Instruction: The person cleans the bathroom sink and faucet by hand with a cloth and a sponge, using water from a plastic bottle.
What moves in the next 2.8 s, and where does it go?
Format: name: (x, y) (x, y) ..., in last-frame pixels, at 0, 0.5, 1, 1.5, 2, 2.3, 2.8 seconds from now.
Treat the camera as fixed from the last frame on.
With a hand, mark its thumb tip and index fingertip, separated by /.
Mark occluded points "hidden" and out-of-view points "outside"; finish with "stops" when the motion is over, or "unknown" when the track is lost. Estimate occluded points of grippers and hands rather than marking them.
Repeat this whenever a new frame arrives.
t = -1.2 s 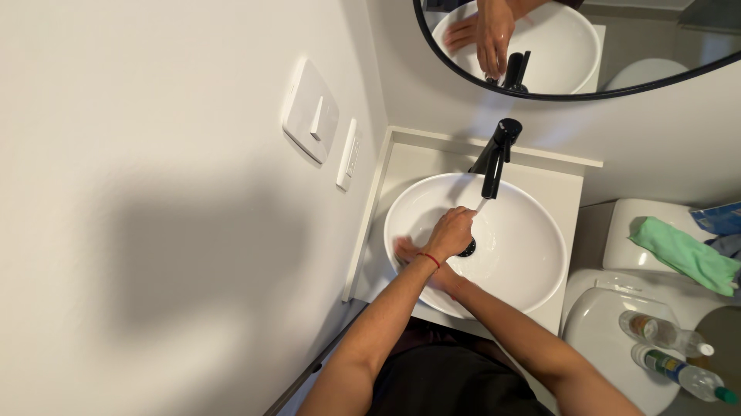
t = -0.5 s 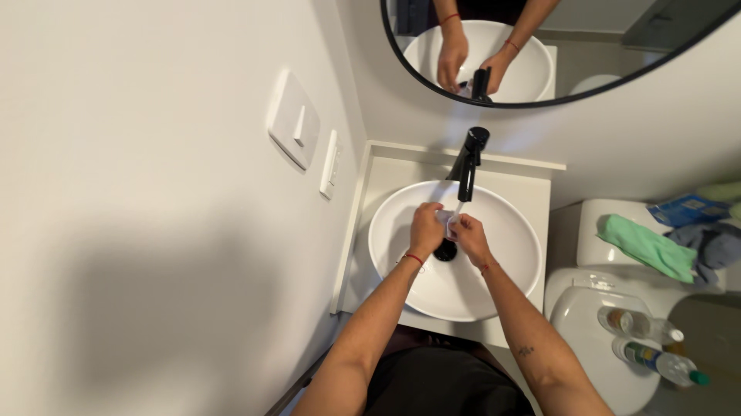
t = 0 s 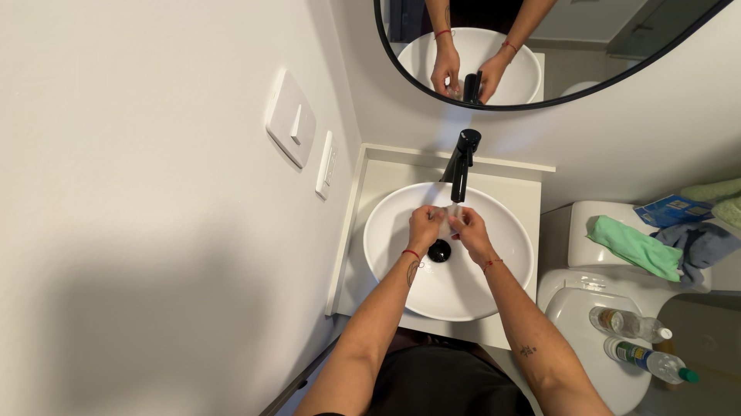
left hand: (442, 213)/(440, 213) (438, 205)/(448, 209) (427, 211)/(433, 213) (440, 213)/(443, 211) (458, 207)/(451, 207) (446, 202)/(442, 211) (432, 217)/(437, 210)
right hand: (450, 215)/(447, 214) (450, 204)/(442, 204) (442, 197)/(444, 214) (447, 200)/(445, 214) (463, 208)/(455, 204) (458, 214)/(461, 209) (448, 210)/(444, 208)

